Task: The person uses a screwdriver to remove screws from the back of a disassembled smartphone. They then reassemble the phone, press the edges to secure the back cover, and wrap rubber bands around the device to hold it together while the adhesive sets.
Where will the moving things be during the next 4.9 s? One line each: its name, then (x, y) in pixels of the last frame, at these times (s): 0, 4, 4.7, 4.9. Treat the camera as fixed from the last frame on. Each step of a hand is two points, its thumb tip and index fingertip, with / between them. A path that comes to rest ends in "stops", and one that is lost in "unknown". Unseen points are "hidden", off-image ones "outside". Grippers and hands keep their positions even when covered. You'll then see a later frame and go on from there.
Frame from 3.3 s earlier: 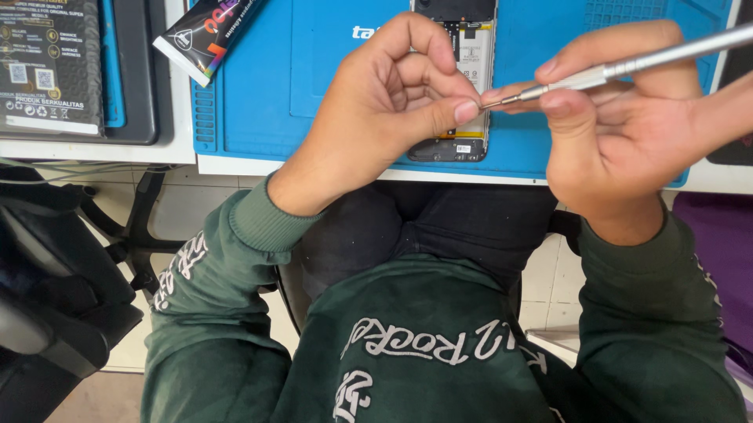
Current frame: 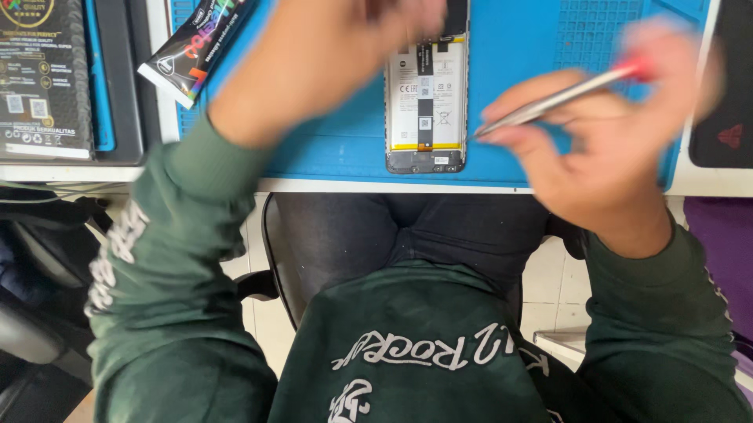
silver screwdriver with red cap: (565, 96) (571, 86) (545, 101) (533, 112)
left hand: (413, 34)/(414, 10) (395, 55)/(394, 36) (409, 132)/(387, 118) (405, 140)/(377, 128)
right hand: (501, 125)/(567, 39) (499, 115)/(546, 59) (486, 120)/(592, 66) (483, 123)/(619, 94)

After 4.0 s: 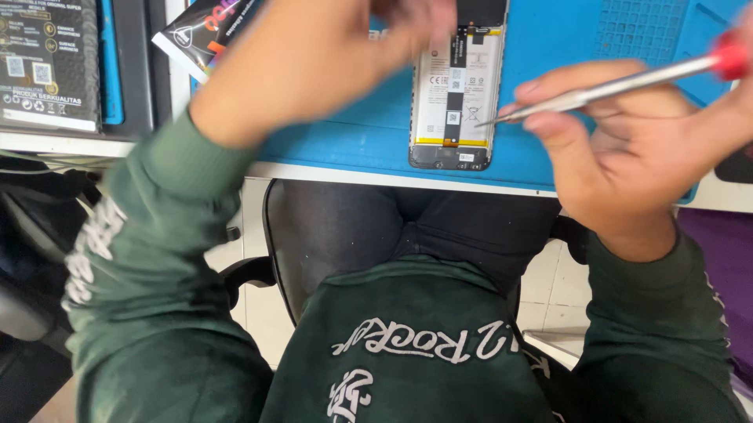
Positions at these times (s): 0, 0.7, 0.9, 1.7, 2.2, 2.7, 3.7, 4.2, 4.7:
silver screwdriver with red cap: (612, 89) (584, 102) (570, 113) (458, 133) (445, 142) (433, 150) (433, 141) (430, 136) (444, 146)
left hand: (425, 44)/(427, 23) (434, 125)/(412, 109) (428, 133)/(401, 118) (415, 151)/(423, 116) (364, 47)/(376, 31) unknown
right hand: (529, 114)/(591, 59) (515, 119)/(644, 69) (510, 121)/(673, 100) (448, 140)/(471, 91) (455, 155)/(439, 142) (402, 174)/(412, 166) (402, 164)/(407, 139) (424, 142)/(395, 132) (431, 170)/(431, 141)

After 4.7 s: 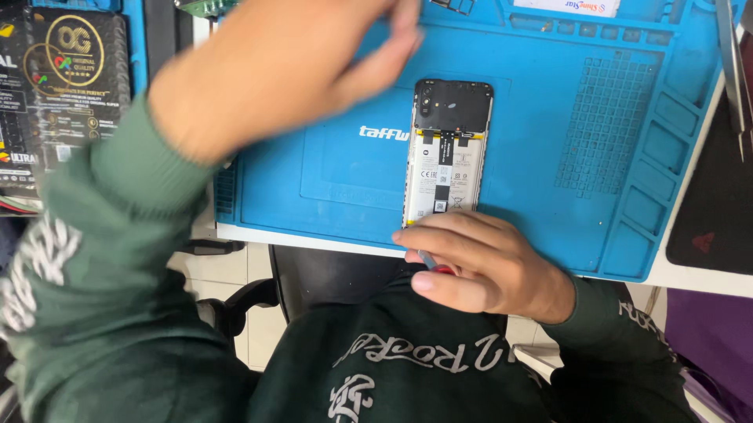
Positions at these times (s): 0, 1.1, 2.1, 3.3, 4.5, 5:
silver screwdriver with red cap: (428, 260) (534, 278) (523, 275) hidden (476, 302) (470, 298)
right hand: (417, 268)/(415, 273) (488, 260)/(623, 296) (478, 264)/(598, 295) (459, 282)/(456, 297) (450, 309)/(464, 318) (461, 306)/(472, 317)

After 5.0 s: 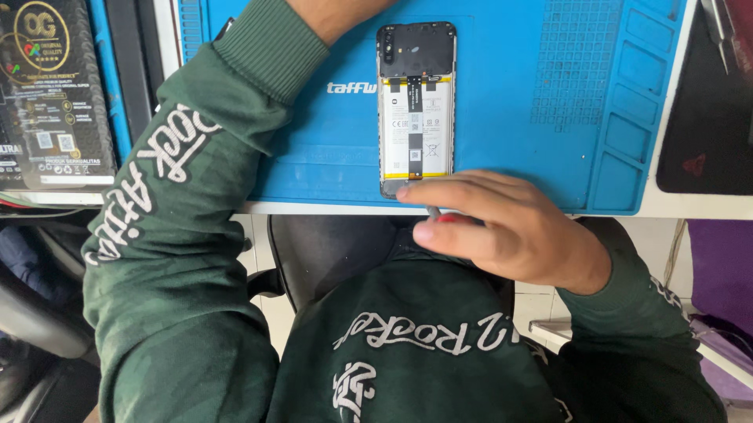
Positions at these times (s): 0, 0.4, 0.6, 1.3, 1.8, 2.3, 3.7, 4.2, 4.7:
silver screwdriver with red cap: (434, 213) (404, 215) (371, 234) (402, 232) (315, 287) (299, 271) (352, 285) (552, 104) (523, 112)
right hand: (432, 231)/(431, 222) (428, 196)/(434, 177) (441, 172)/(472, 159) (472, 168)/(620, 155) (436, 182)/(523, 166) (433, 186)/(462, 142) (414, 204)/(414, 203) (556, 75)/(585, 7) (396, 164)/(436, 92)

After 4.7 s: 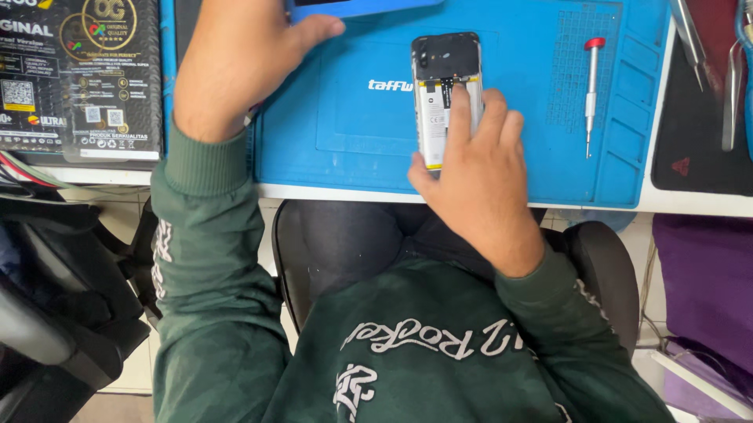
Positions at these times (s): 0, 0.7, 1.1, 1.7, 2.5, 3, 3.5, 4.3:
smartphone with black screen: (447, 108) (509, 79) (530, 65) (442, 108) (462, 118) (471, 132) (484, 162) (467, 182)
blue phone back cover: (359, 6) (329, 65) (415, 99) (442, 115) (465, 118) (473, 129) (486, 160) (463, 204)
left hand: (324, 30)/outside (302, 113)/(257, 31) (351, 115)/(345, 42) (373, 117)/(388, 52) (398, 107)/(402, 77) (403, 130)/(404, 103) (419, 166)/(421, 143) (409, 112)/(424, 107)
right hand: (418, 162)/(462, 95) (495, 129)/(556, 57) (520, 125)/(560, 13) (472, 162)/(464, 69) (519, 146)/(529, 67) (582, 117)/(562, 106) (526, 179)/(524, 142) (573, 212)/(545, 169)

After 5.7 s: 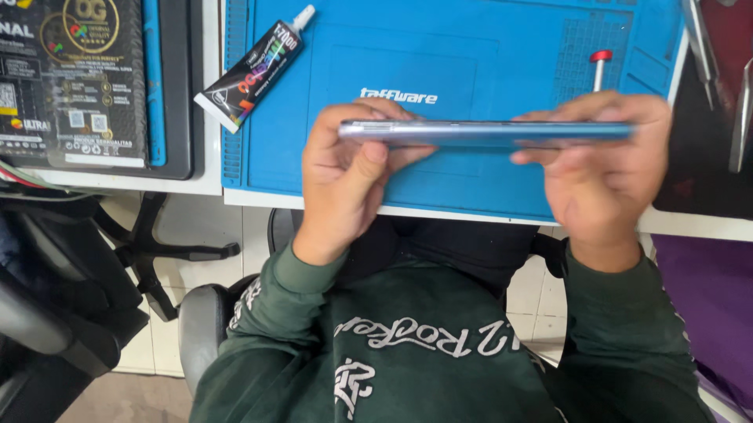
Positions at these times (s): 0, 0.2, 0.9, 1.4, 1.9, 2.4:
smartphone with black screen: (485, 127) (452, 150) (441, 179) (431, 184) (447, 190) (511, 141)
blue phone back cover: (485, 133) (452, 154) (440, 162) (441, 156) (443, 163) (511, 138)
left hand: (390, 154)/(383, 123) (387, 155)/(383, 142) (425, 187)/(403, 175) (414, 200)/(417, 176) (436, 205)/(433, 184) (424, 171)/(397, 118)
right hand: (579, 154)/(588, 123) (504, 154)/(504, 143) (462, 180)/(464, 165) (453, 186)/(455, 173) (476, 215)/(495, 164) (612, 123)/(598, 108)

